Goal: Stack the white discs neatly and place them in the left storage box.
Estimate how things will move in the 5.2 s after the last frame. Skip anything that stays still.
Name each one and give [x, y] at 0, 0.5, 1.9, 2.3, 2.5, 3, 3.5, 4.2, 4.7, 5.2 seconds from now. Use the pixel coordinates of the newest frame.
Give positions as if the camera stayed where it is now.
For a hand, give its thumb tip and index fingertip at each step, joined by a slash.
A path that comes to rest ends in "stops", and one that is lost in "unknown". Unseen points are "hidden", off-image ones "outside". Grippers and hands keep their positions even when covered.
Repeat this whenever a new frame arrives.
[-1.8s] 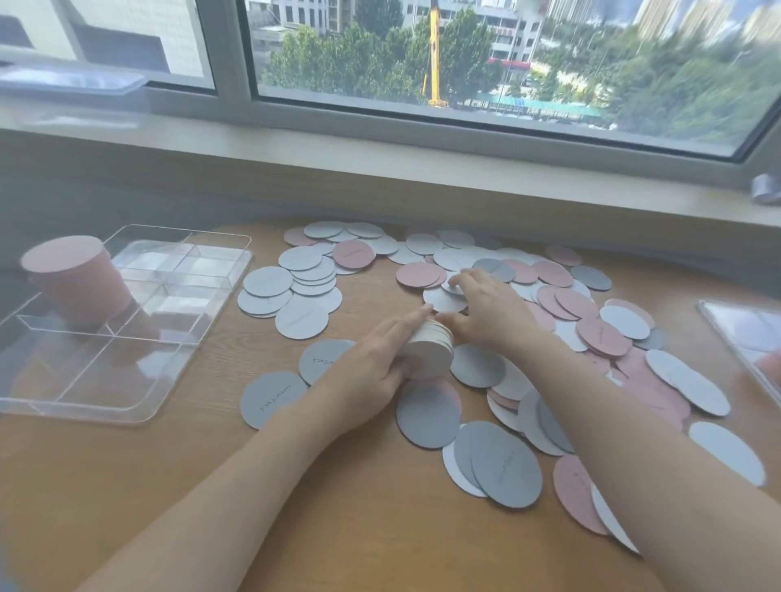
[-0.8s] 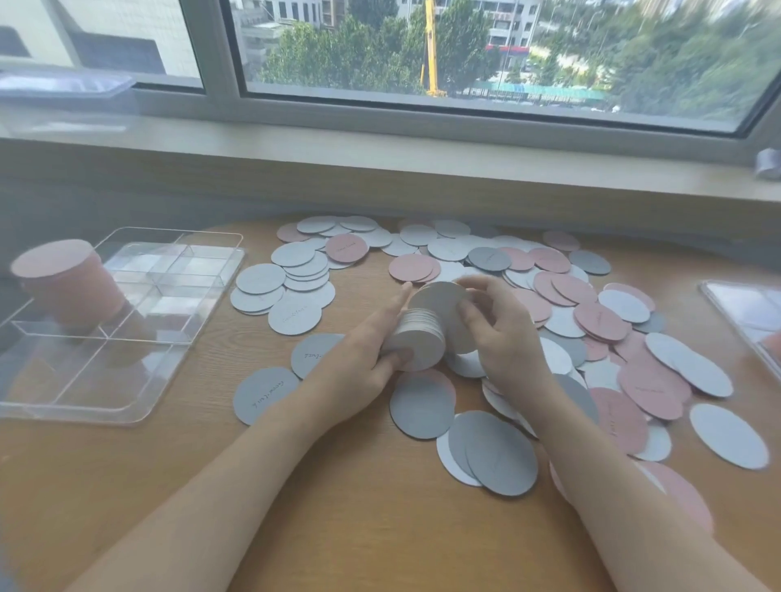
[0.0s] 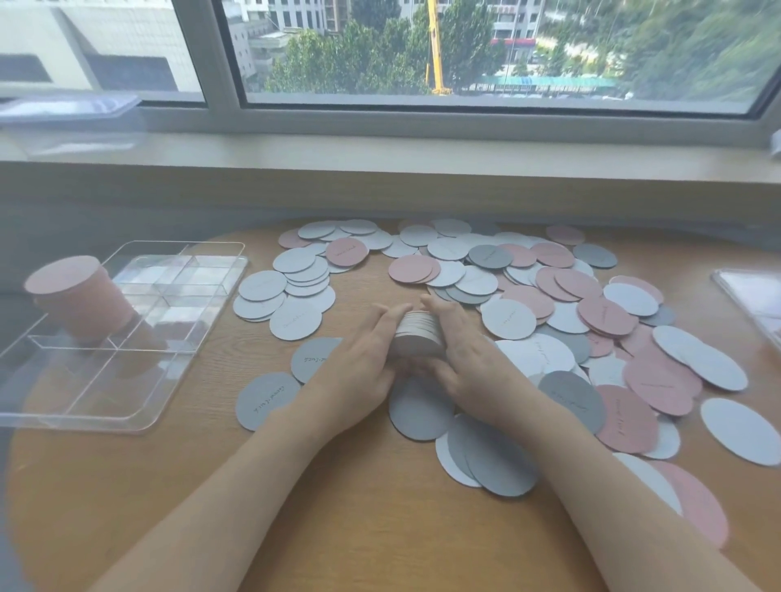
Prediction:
white disc: [295, 321] [295, 321] [318, 302] [395, 328] hidden hidden hidden hidden hidden hidden
white disc: [315, 299] [315, 299] [315, 299] [315, 299] [315, 299] [323, 310] [331, 298] [388, 330] hidden hidden
left hand: [401, 356]/[412, 299] [400, 352]/[403, 295] [299, 281]/[300, 292] [379, 322]/[393, 322] [361, 319]/[379, 311] [330, 319]/[328, 300] [332, 288]/[330, 289] [376, 318]/[391, 315] [394, 352]/[400, 298] [406, 350]/[391, 290]
right hand: [416, 353]/[421, 296] [429, 359]/[419, 307] [430, 353]/[422, 305] [419, 355]/[414, 300] [423, 356]/[411, 311] [422, 357]/[415, 312] [428, 358]/[414, 310] [419, 358]/[412, 301] [418, 348]/[438, 281] [425, 349]/[433, 283]

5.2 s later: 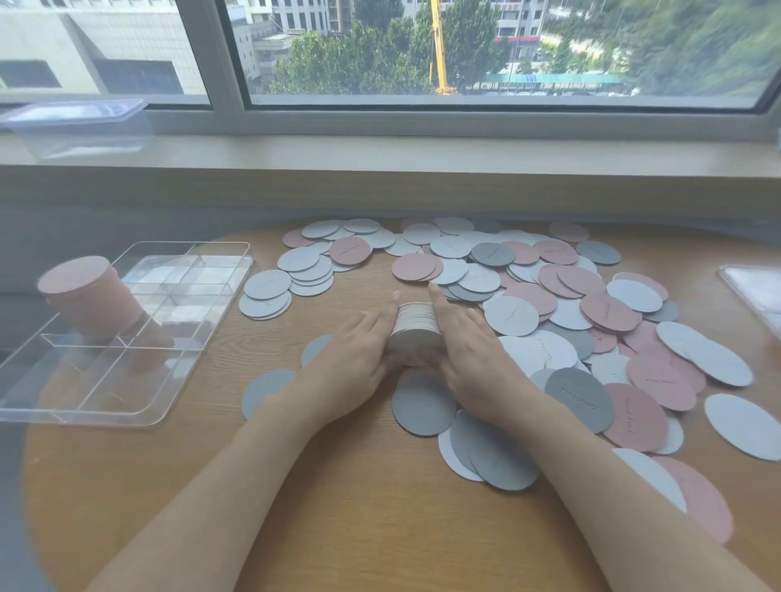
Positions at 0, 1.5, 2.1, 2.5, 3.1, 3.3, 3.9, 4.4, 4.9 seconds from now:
small bunch of white discs: [265, 293] [273, 297] [274, 297] [271, 284] [391, 298] [393, 305] [409, 311] hidden hidden
left hand: [409, 347]/[394, 288] [273, 289]/[276, 288] [282, 303]/[269, 288] [256, 288]/[251, 286] [373, 304]/[389, 297] [384, 313]/[393, 301] [403, 318]/[404, 291] [420, 346]/[401, 279] [411, 345]/[398, 283]
right hand: [427, 346]/[435, 281] [436, 351]/[426, 300] [435, 351]/[426, 302] [430, 351]/[423, 301] [429, 352]/[430, 284] [423, 352]/[420, 311] [428, 350]/[425, 295] [432, 346]/[432, 286] [432, 349]/[435, 282]

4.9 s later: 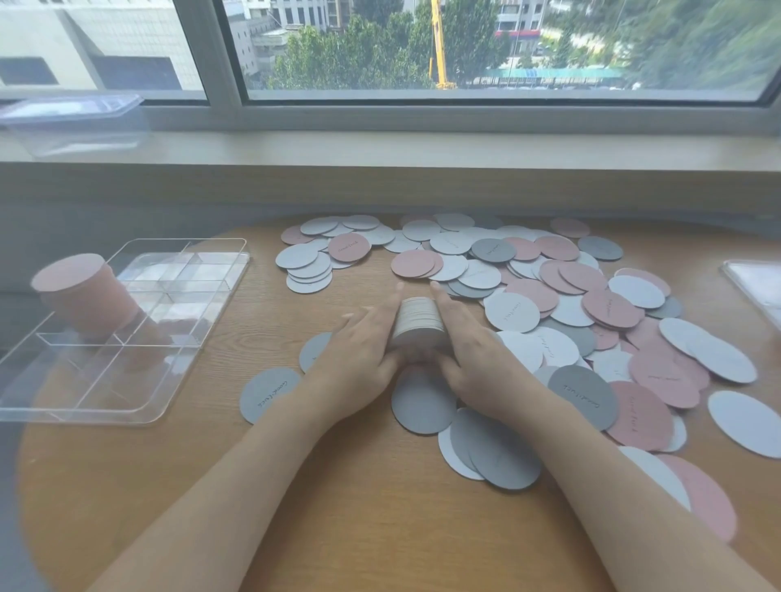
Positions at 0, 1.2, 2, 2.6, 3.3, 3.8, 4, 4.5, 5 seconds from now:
small bunch of white discs: [309, 275] [317, 263] [387, 300] hidden hidden hidden hidden hidden hidden
white disc: [295, 255] [295, 255] [295, 255] [295, 255] [317, 273] [323, 278] [380, 303] hidden hidden
left hand: [411, 343]/[397, 280] [295, 278]/[286, 288] [360, 283]/[371, 296] [430, 346]/[408, 279] [325, 285]/[307, 253] [303, 266]/[299, 280] [349, 283]/[356, 299] [424, 363]/[392, 282] [421, 341]/[411, 277]
right hand: [432, 346]/[435, 279] [434, 344]/[427, 293] [429, 348]/[421, 294] [428, 341]/[435, 282] [426, 343]/[426, 291] [425, 346]/[424, 291] [427, 346]/[422, 288] [426, 345]/[430, 294] [432, 346]/[433, 289]

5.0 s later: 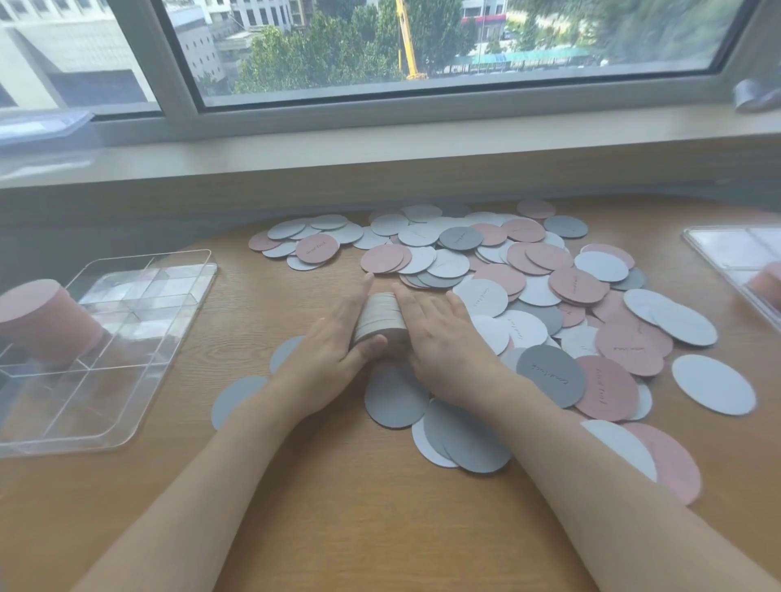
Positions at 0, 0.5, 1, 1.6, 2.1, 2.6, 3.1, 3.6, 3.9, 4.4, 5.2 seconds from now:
stack of white discs: [381, 322] [378, 324] [378, 324] [377, 326] [394, 342] [392, 339] [399, 341] stops
small bunch of white discs: [481, 298] [481, 298] [478, 303] [474, 294] [419, 302] hidden hidden hidden hidden hidden hidden
small bunch of white discs: [515, 330] [515, 330] [515, 330] [515, 330] [515, 330] [515, 330] [515, 330] [515, 330] [496, 335] [458, 315] [428, 300]
left hand: [387, 336]/[373, 272] [380, 328]/[372, 277] [377, 331]/[373, 279] [379, 335]/[370, 284] [400, 347]/[392, 295] [393, 348]/[379, 281] [394, 361]/[388, 287] [395, 363]/[390, 287] [393, 362]/[390, 287] [393, 364]/[392, 290] [392, 368]/[390, 303]
right hand: [403, 339]/[399, 282] [475, 313]/[474, 271] [477, 307]/[479, 276] [488, 283]/[474, 269] [433, 298]/[428, 286] [388, 365]/[395, 282] [403, 351]/[394, 288] [515, 333]/[560, 321] [499, 344]/[520, 310] [473, 297]/[473, 287] [442, 298]/[441, 284]

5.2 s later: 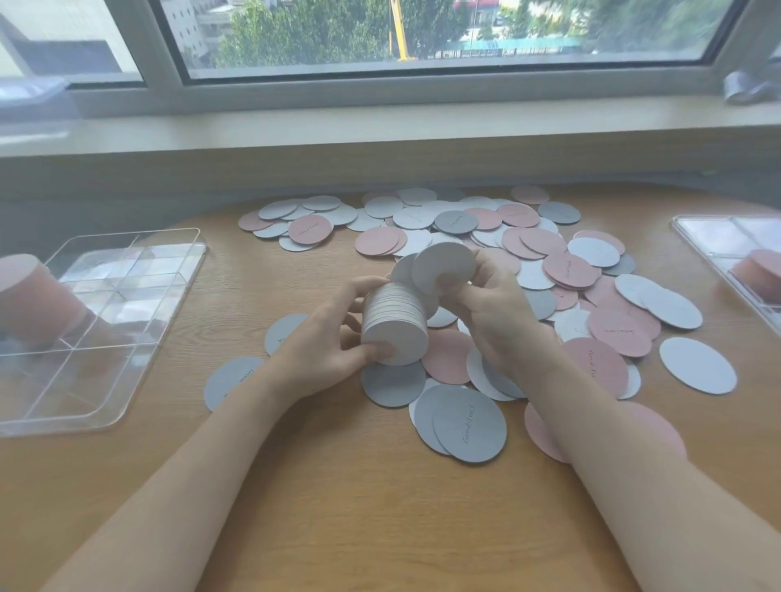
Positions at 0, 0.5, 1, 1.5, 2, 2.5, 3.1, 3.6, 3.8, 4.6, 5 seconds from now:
small bunch of white discs: [433, 271] [473, 251] [437, 267] [410, 285] hidden hidden hidden hidden hidden hidden hidden
white disc: [489, 323] [489, 323] [489, 323] [489, 323] [489, 323] [489, 323] [487, 326] [431, 293] hidden hidden hidden
white disc: [480, 372] [480, 372] [480, 372] [480, 372] [480, 372] [480, 372] [480, 372] [480, 372] [480, 372] [481, 378] [475, 345]
grey disc: [505, 375] [505, 375] [505, 375] [505, 375] [505, 375] [505, 375] [505, 375] [505, 375] [505, 375] [521, 383] [511, 356]
left hand: [388, 348]/[387, 283] [391, 351]/[381, 277] [391, 349]/[387, 281] [391, 348]/[385, 273] [403, 352]/[372, 257] [410, 362]/[388, 267] [401, 361]/[389, 276] [398, 366]/[388, 276] [407, 365]/[376, 262] [403, 365]/[380, 266] [403, 365]/[381, 267]
right hand: [439, 278]/[438, 265] [482, 257]/[487, 245] [448, 272]/[444, 269] [428, 288]/[412, 279] [387, 343]/[403, 256] [383, 351]/[405, 262] [482, 334]/[486, 303] [442, 279]/[443, 271] [409, 297]/[396, 283] [481, 369]/[482, 341] [488, 324]/[497, 319]

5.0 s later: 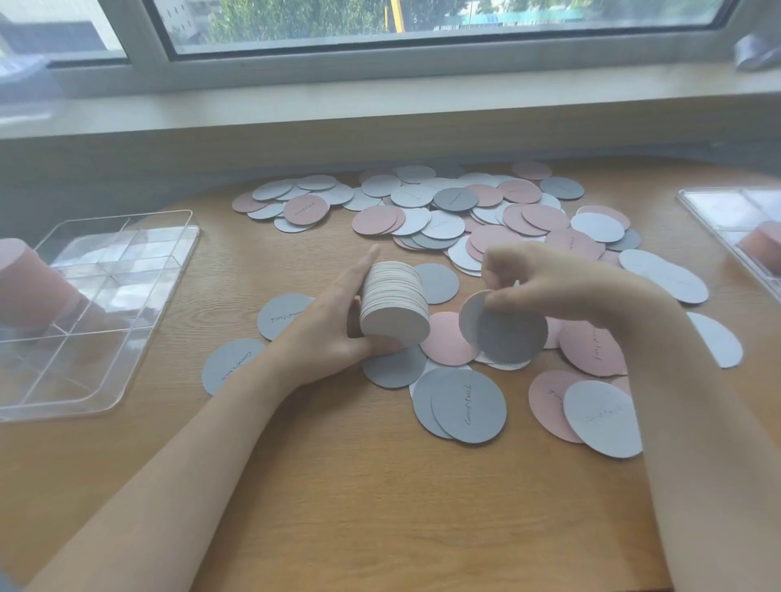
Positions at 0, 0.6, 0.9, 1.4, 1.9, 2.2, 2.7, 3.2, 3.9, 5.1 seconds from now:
white disc: [475, 320] [424, 253] [400, 266] hidden hidden hidden hidden hidden hidden hidden
grey disc: [511, 332] [485, 327] [485, 327] [476, 316] [467, 294] stops
small bunch of white discs: [503, 361] [503, 361] [503, 361] [503, 361] [503, 361] [500, 343] [484, 265] [425, 257] hidden hidden
left hand: [401, 345]/[378, 245] [400, 347]/[387, 249] [397, 345]/[378, 245] [401, 346]/[385, 250] [402, 346]/[385, 251] [403, 346]/[385, 249] [400, 345]/[385, 252] [396, 345]/[384, 249] [400, 346]/[376, 243] [401, 328]/[378, 244]
right hand: [488, 302]/[498, 297] [448, 252]/[453, 245] [421, 270]/[406, 268] [506, 306]/[484, 316] [488, 341]/[495, 308] [484, 353]/[491, 304] [486, 259]/[482, 225] [438, 257]/[454, 246] [402, 276]/[390, 239] [393, 412]/[464, 366]

